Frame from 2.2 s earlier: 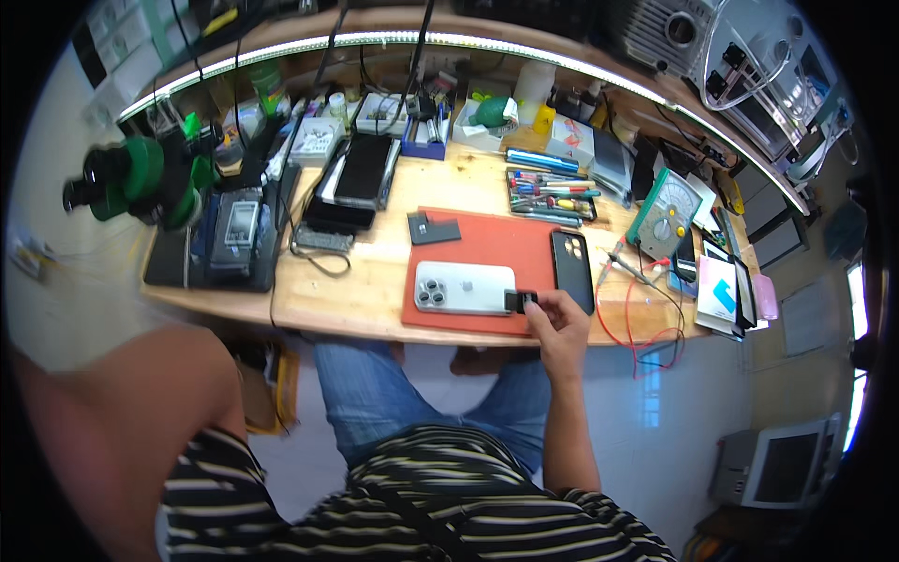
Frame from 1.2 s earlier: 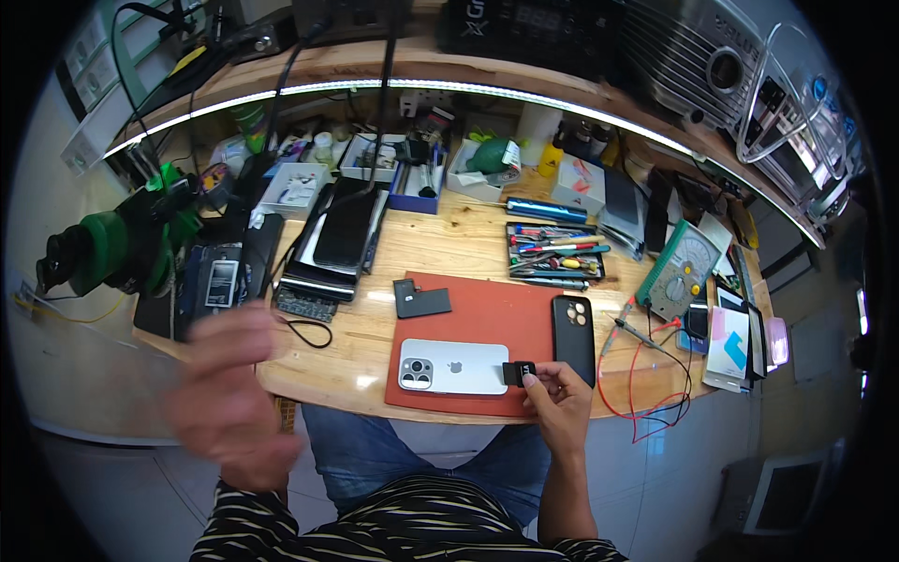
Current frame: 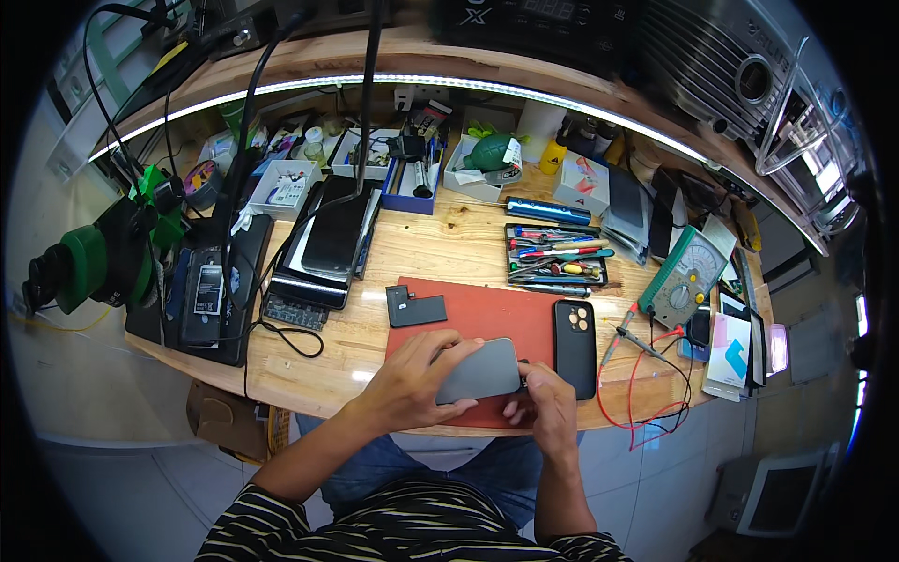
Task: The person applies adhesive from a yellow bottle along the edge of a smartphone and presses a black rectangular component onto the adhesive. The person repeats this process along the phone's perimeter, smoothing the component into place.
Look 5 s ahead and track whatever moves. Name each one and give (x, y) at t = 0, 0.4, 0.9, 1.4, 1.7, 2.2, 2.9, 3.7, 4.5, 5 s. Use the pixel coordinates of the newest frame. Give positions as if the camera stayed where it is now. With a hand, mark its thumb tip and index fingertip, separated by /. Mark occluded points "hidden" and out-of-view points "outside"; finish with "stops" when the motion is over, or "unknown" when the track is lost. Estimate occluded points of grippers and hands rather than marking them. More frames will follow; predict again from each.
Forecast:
silver smartphone: (466, 374) (458, 371) (444, 368) (447, 370) (459, 371) (424, 381) (428, 362) (429, 363) (425, 367) (437, 372)
black rectangular pry tool with metal blade: (524, 374) (529, 380) (516, 382) (527, 373) (537, 374) (509, 377) (491, 368) (483, 372) (478, 378) (494, 373)
left hand: (469, 404)/(477, 339) (435, 407)/(435, 338) (422, 396)/(421, 326) (453, 402)/(460, 334) (458, 397)/(475, 334) (426, 392)/(453, 359) (413, 352)/(424, 336) (398, 337)/(439, 336) (428, 360)/(440, 342) (468, 371)/(465, 339)
right hand: (517, 376)/(506, 369) (506, 369)/(504, 367) (493, 376)/(496, 370) (521, 376)/(526, 360) (532, 376)/(535, 364) (503, 378)/(504, 364) (472, 375)/(484, 355) (468, 372)/(474, 357) (465, 374)/(473, 364) (472, 371)/(489, 359)

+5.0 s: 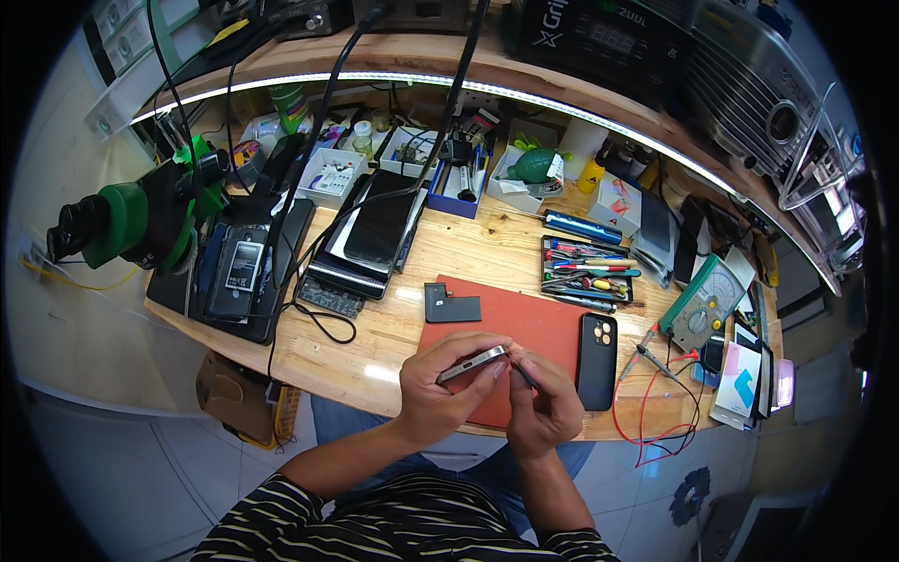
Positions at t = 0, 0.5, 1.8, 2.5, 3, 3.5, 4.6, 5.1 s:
black rectangular pry tool with metal blade: (524, 374) (513, 382) (501, 375) (516, 358) (473, 382) (457, 372) (458, 376) (452, 368)
yellow squeeze bottle with black cap: (590, 176) (590, 176) (590, 176) (590, 176) (590, 176) (593, 177) (576, 356) (532, 400)
left hand: (500, 369)/(501, 338) (491, 372)/(487, 345) (480, 367)/(486, 340) (494, 364)/(499, 331) (453, 375)/(458, 351) (455, 372)/(457, 355) (444, 370)/(456, 350) (422, 371)/(452, 340)
right hand: (503, 370)/(521, 359) (497, 378)/(511, 369) (487, 379)/(501, 360) (510, 359)/(513, 340) (554, 343)/(570, 299) (590, 182)/(613, 167) (564, 362)/(576, 330) (529, 416)/(534, 384)

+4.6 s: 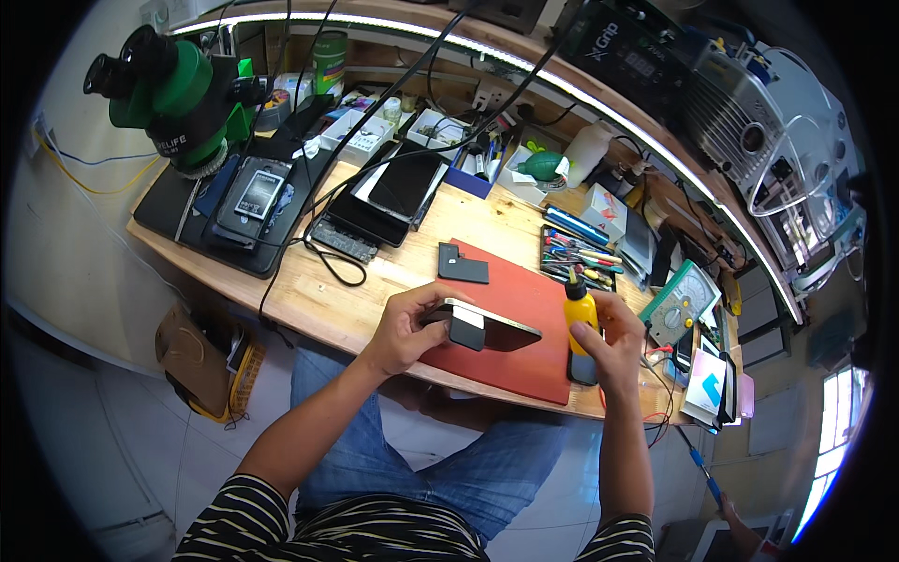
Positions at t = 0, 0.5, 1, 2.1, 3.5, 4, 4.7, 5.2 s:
yellow squeeze bottle with black cap: (580, 315) (547, 342) (538, 333) (550, 322) (520, 232) stops
left hand: (454, 322)/(467, 304) (444, 309)/(464, 294) (465, 338)/(465, 298) (455, 338)/(464, 297) (460, 333)/(474, 315) (463, 323)/(474, 297) stops
right hand: (566, 324)/(575, 299) (541, 366)/(540, 340) (530, 358)/(532, 332) (540, 338)/(543, 318) (477, 353)/(484, 325) (488, 348)/(489, 311) (494, 346)/(490, 317) (493, 342)/(486, 313)

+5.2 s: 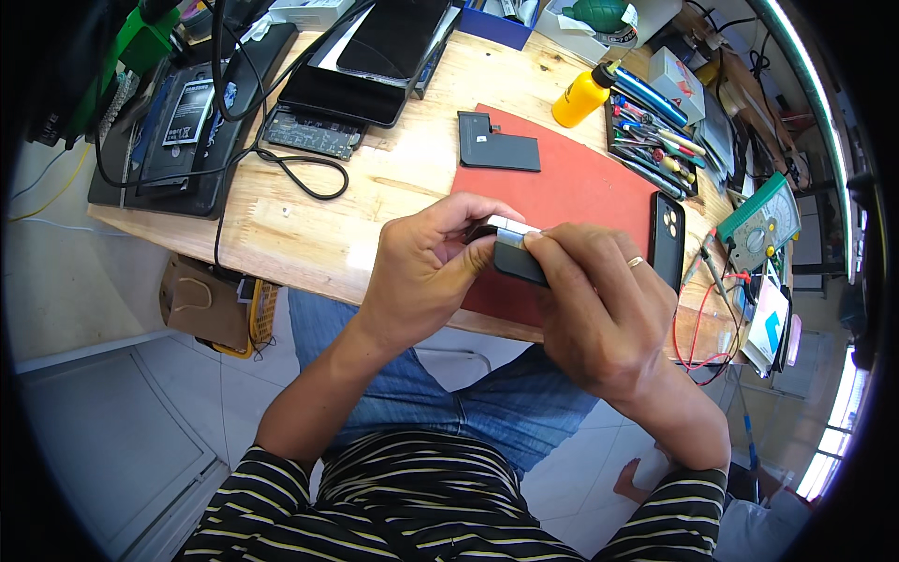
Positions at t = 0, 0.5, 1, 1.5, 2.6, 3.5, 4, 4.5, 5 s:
silver smartphone: (523, 242) (520, 240) (524, 242) (523, 242) (523, 241) (523, 239) (528, 232) (520, 223) (529, 225)
black rectangular pry tool with metal blade: (517, 259) (520, 260) (524, 260) (528, 258) (533, 257) (535, 258) (532, 255) (529, 236) (532, 235)
right hand: (551, 271)/(544, 234) (548, 276)/(548, 239) (554, 280)/(551, 238) (552, 274)/(549, 236) (552, 274)/(551, 238) (552, 275)/(550, 236) (553, 270)/(545, 223) (562, 246)/(555, 215) (562, 251)/(544, 206)

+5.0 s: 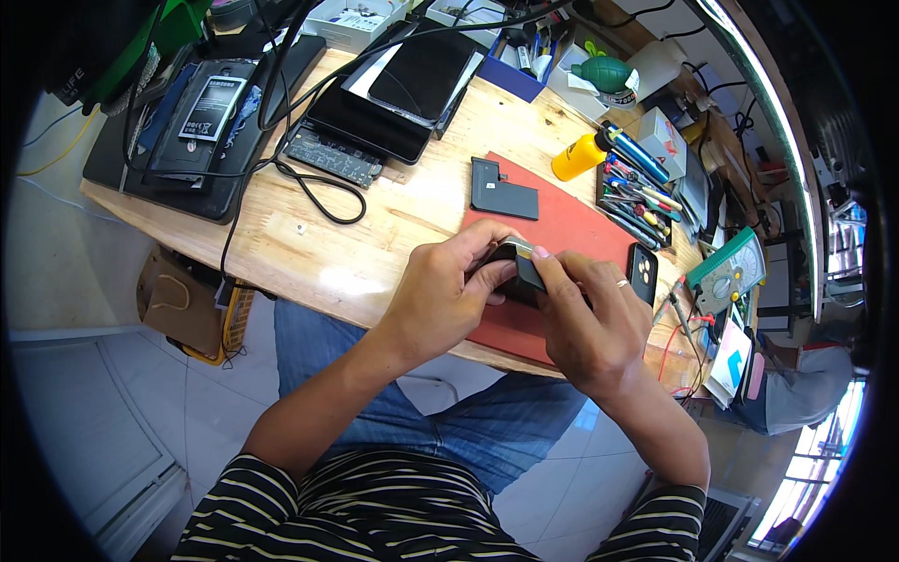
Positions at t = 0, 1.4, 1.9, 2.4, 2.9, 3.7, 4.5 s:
silver smartphone: (525, 267) (535, 274) (532, 274) (532, 274) (530, 278) (547, 288) (550, 282)
black rectangular pry tool with metal blade: (530, 277) (561, 287) (551, 285) (551, 287) (541, 290) (524, 298) (536, 283)
yellow squeeze bottle with black cap: (579, 156) (579, 156) (579, 156) (579, 156) (579, 156) (579, 156) (604, 162)
left hand: (504, 263)/(518, 242) (511, 265)/(510, 250) (510, 273)/(511, 251) (510, 272)/(511, 251) (513, 280)/(512, 251) (501, 274)/(512, 251) (528, 310)/(514, 237)
right hand: (552, 292)/(545, 253) (567, 292)/(568, 266) (562, 293)/(560, 266) (563, 292)/(561, 267) (558, 295)/(555, 264) (579, 422)/(578, 396) (594, 174)/(599, 158)

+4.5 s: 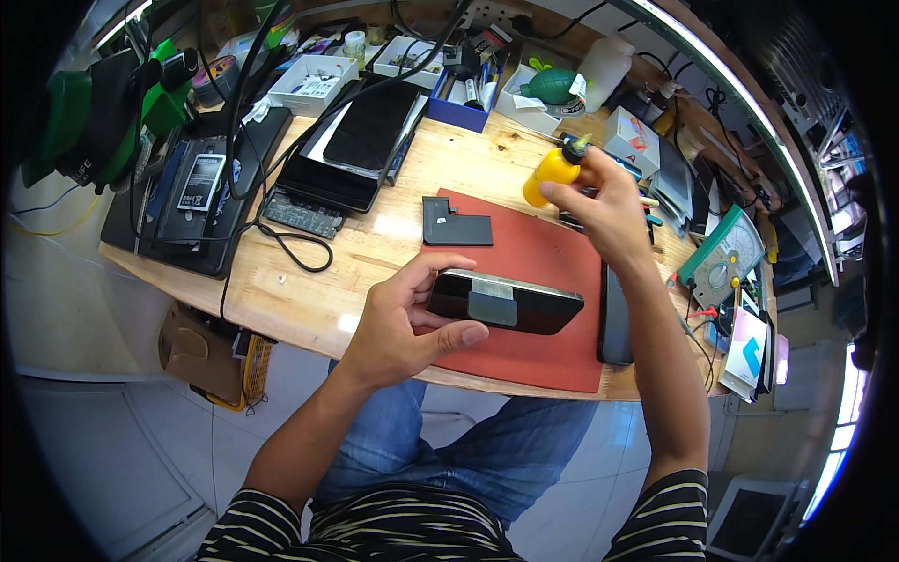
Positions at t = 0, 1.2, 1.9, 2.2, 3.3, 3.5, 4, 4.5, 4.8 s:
silver smartphone: (506, 302) (494, 304) (505, 303) (506, 302) (486, 304) stops
yellow squeeze bottle with black cap: (553, 174) (596, 315) (525, 163) stops
left hand: (483, 331)/(469, 265) (485, 332)/(465, 276) (472, 313)/(467, 269) (462, 305)/(463, 269) (479, 304)/(476, 282) stops
right hand: (545, 189)/(553, 172) (598, 328)/(590, 315) (514, 173)/(539, 155) (552, 208)/(577, 173) (516, 336)/(513, 300) stops

